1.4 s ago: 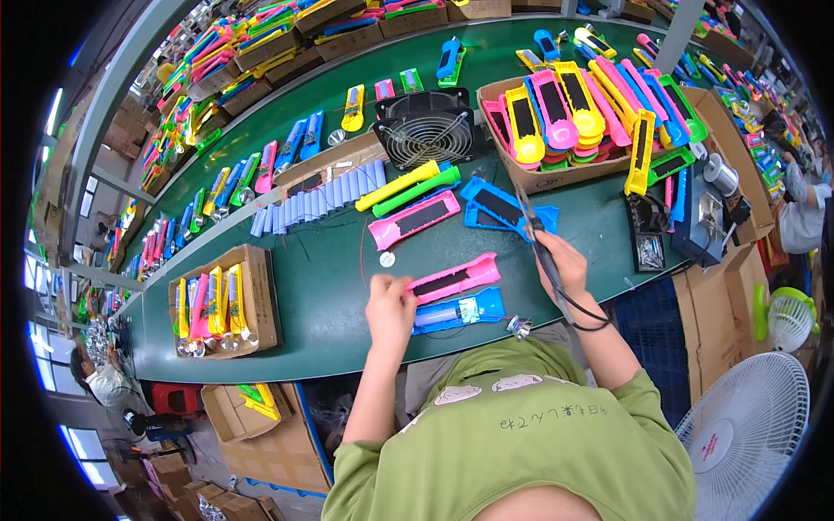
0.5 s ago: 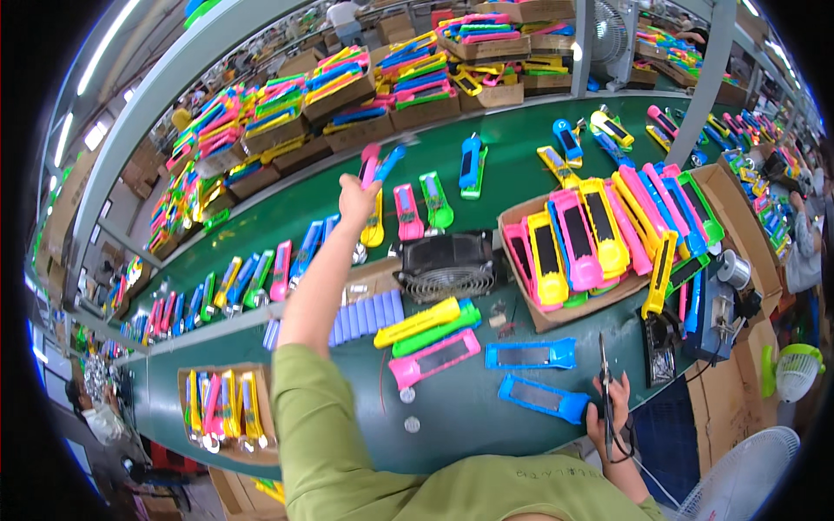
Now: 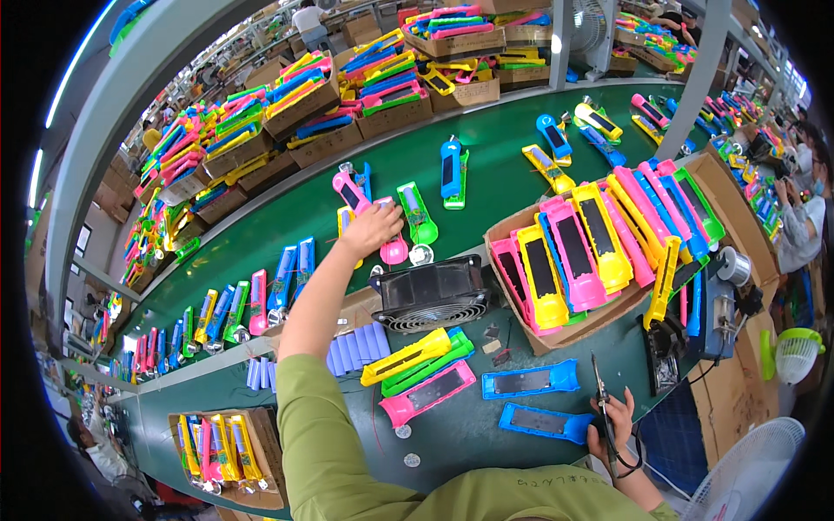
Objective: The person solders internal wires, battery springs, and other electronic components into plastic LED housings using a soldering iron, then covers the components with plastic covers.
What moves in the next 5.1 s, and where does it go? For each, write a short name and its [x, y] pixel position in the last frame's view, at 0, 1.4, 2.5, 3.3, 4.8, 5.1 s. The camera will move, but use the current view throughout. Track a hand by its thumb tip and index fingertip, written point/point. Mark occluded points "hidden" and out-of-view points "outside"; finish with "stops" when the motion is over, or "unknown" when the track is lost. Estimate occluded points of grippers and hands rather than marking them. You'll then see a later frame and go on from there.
soldering iron: [606, 419] [552, 445] [539, 440] [560, 446] [570, 429] [570, 431]
blue cover with solar panel: [546, 422] [509, 440] [487, 454] [503, 456] [485, 455] [484, 453]
pink housing with battery and circuit: [390, 237] [484, 499] stops
left hand: [389, 232]/[398, 221] [507, 473]/[512, 470] [458, 454]/[457, 456] [459, 453]/[458, 454] [490, 453]/[489, 453] [488, 452]/[487, 452]
right hand: [592, 425]/[605, 407] [550, 447]/[548, 439] [522, 445]/[521, 438] [548, 455]/[557, 439] [552, 439]/[553, 429] [553, 440]/[553, 430]

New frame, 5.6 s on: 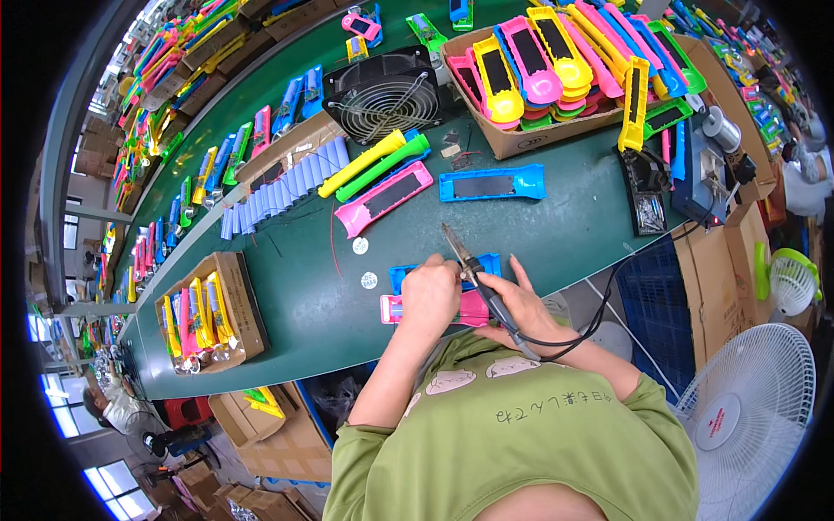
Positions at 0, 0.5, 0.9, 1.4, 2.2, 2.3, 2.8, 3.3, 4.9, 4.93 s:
soldering iron: [485, 289] [496, 266] [543, 309] [548, 299] [548, 300] [548, 300] [551, 303] [551, 307] [573, 252] [575, 248]
blue cover with solar panel: [446, 272] [446, 252] stops
pink housing with battery and circuit: [435, 309] [443, 292] stops
left hand: [453, 278]/[453, 274] [447, 325]/[455, 311] [464, 303]/[464, 299] [449, 300]/[446, 298] [450, 299]/[447, 298] [450, 299]/[448, 296] [394, 342]/[406, 330] [456, 307]/[454, 298] stops
right hand: [480, 325]/[483, 275] [492, 298]/[486, 249] [514, 317]/[527, 296] [529, 304]/[538, 291] [532, 302]/[536, 288] [533, 303]/[537, 290] [532, 304]/[538, 292] [534, 308]/[537, 296] [553, 257]/[558, 240] [553, 246]/[556, 230]

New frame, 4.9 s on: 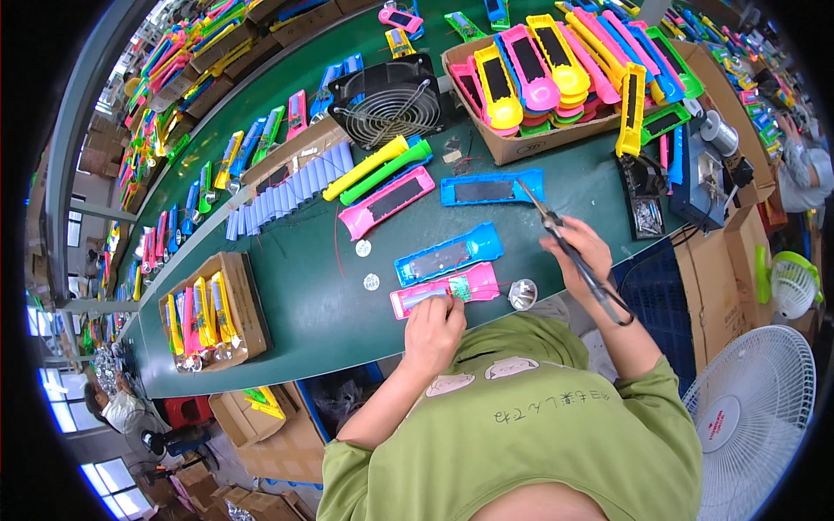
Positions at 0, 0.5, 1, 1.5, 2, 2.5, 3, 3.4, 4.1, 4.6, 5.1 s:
soldering iron: [571, 253] [530, 221] [541, 248] [537, 247] [538, 251] [540, 245] [545, 245] [537, 252] [587, 251] [533, 253] [501, 233]
blue cover with solar panel: [448, 255] [445, 260] [351, 132] [367, 32] [384, 40] stops
blue cover with solar panel: [491, 189] [496, 195] [512, 216] [509, 227] [508, 227] [508, 218] [503, 220] [495, 228] [545, 211] stops
pink housing with battery and circuit: [444, 290] [444, 290] [384, 158] [385, 38] [406, 34] stops
blue housing with battery and circuit: [353, 66] [353, 66] [353, 66] [353, 66] [366, 68] [253, 71] [433, 286] [436, 291] stops
pink cover with solar panel: [387, 202] [387, 202] [387, 202] [387, 202] [387, 202] [387, 202] [387, 202] [387, 202] [393, 201] [458, 208] [452, 242]
left hand: [453, 311]/[458, 300] [399, 283]/[398, 266] [370, 206]/[330, 194] [393, 52]/[371, 61] [377, 68]/[368, 59] [246, 100]/[230, 92] [415, 293]/[412, 285] [483, 289]/[489, 278] [377, 226]/[375, 212] [482, 274]/[486, 264] [425, 286]/[422, 272]
right hand: [550, 250]/[553, 234] [542, 227]/[523, 205] [548, 251]/[539, 233] [551, 260]/[536, 246] [550, 259]/[535, 246] [551, 251]/[538, 235] [543, 247]/[540, 229] [538, 260]/[533, 236] [577, 247]/[586, 232] [522, 253]/[527, 237] [504, 246]/[492, 213]

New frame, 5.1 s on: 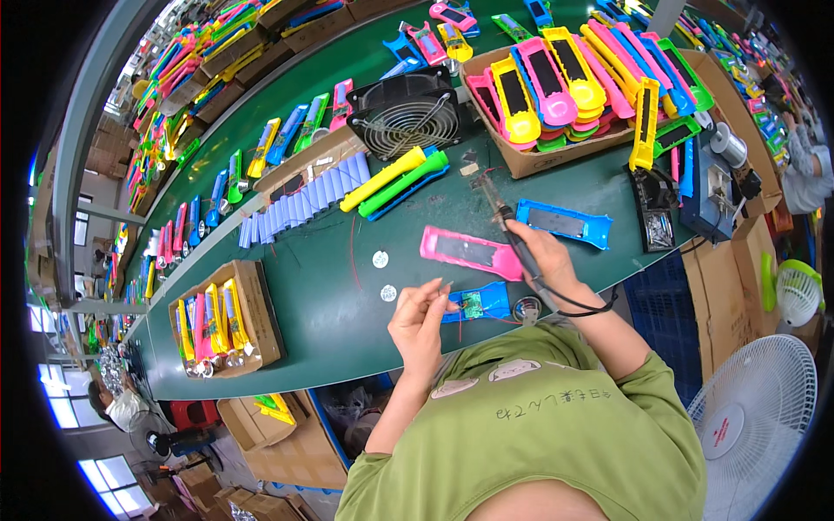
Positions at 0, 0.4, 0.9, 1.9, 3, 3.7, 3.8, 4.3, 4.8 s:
soldering iron: [519, 245] [540, 297] [526, 280] [552, 298] [555, 299] [557, 279] [557, 279] [514, 302] [516, 279]
pink cover with solar panel: [470, 253] [476, 292] [471, 289] [477, 290] [463, 288] [465, 286] [465, 286] [465, 285] [470, 260]
left hand: [444, 297]/[441, 283] [436, 292]/[437, 289] [435, 289]/[437, 291] [432, 288]/[433, 288] [471, 294]/[474, 288] [471, 289]/[472, 289] [471, 290]/[472, 289] [470, 291]/[471, 287] [460, 328]/[469, 317]
right hand: [521, 257]/[511, 225] [524, 301]/[522, 282] [506, 284]/[507, 278] [530, 307]/[539, 283] [530, 304]/[536, 281] [541, 285]/[544, 275] [542, 286]/[544, 276] [500, 331]/[512, 286] [508, 312]/[508, 260]

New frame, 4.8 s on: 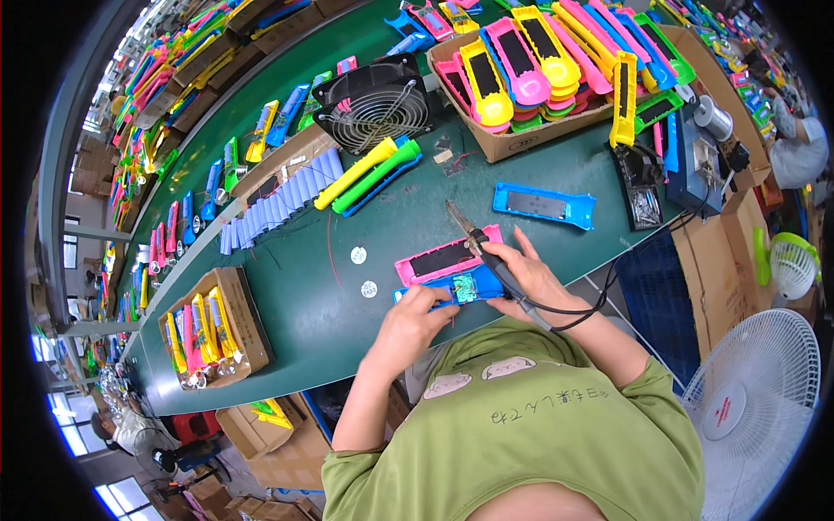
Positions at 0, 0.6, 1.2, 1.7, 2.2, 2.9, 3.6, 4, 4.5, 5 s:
soldering iron: [498, 267] [550, 304] [549, 298] [551, 300] [554, 304] [554, 307] [552, 307] [566, 293] [599, 226] [591, 219]
blue housing with battery and circuit: [451, 289] [449, 285] [448, 289] [448, 289] [448, 289] [448, 289] [448, 289] [448, 289] [448, 289] [464, 273]
left hand: [445, 321]/[452, 309] [461, 300]/[456, 296] [458, 300]/[453, 300] [456, 298]/[451, 297] [428, 332]/[438, 321] [457, 311]/[462, 299] [457, 315]/[464, 302] [458, 314]/[464, 301] [398, 263]/[395, 241] [423, 294]/[395, 284]
right hand: [492, 301]/[487, 248] [529, 309]/[537, 297] [530, 298]/[534, 288] [533, 304]/[539, 290] [531, 308]/[537, 294] [535, 308]/[540, 295] [528, 308]/[532, 297] [549, 294]/[552, 280] [571, 234]/[593, 195] [567, 228]/[581, 194]

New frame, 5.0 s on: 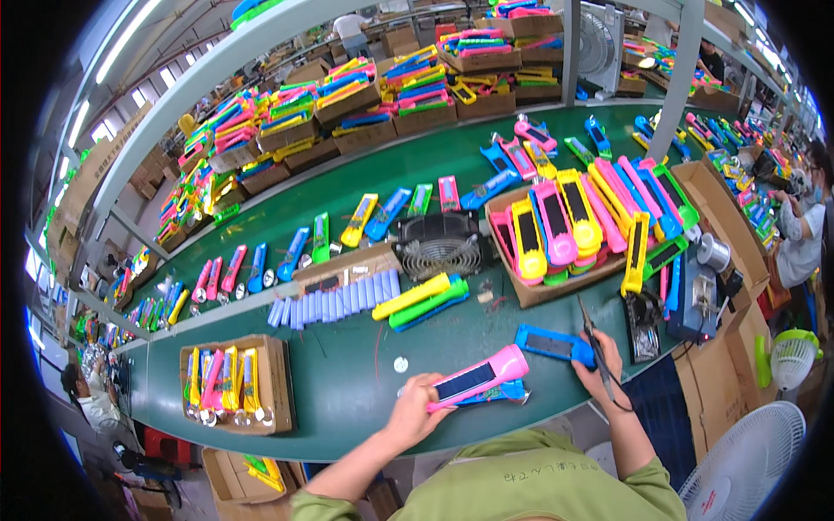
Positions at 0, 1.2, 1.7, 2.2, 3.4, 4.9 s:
soldering iron: [598, 354] [592, 367] [586, 361] [542, 384] [541, 397] [542, 380]
blue cover with solar panel: [555, 346] [551, 354] [551, 342] [505, 363] [497, 390] [489, 393]
blue housing with battery and circuit: [487, 392] hidden [461, 186] stops
pink cover with solar panel: [474, 379] hidden [458, 183] stops
pink housing with battery and circuit: [448, 194] [458, 172] [467, 410] [461, 414] [470, 419] [470, 419]
left hand: [450, 404]/[430, 392] [438, 165]/[450, 150] [457, 427]/[462, 393] [470, 443]/[479, 433] [464, 396]/[464, 393] [456, 392]/[455, 391]
right hand: [578, 362]/[592, 334] [577, 374]/[588, 349] [583, 363]/[581, 349] [539, 385]/[537, 369] [533, 404]/[531, 385] [528, 384]/[528, 377]

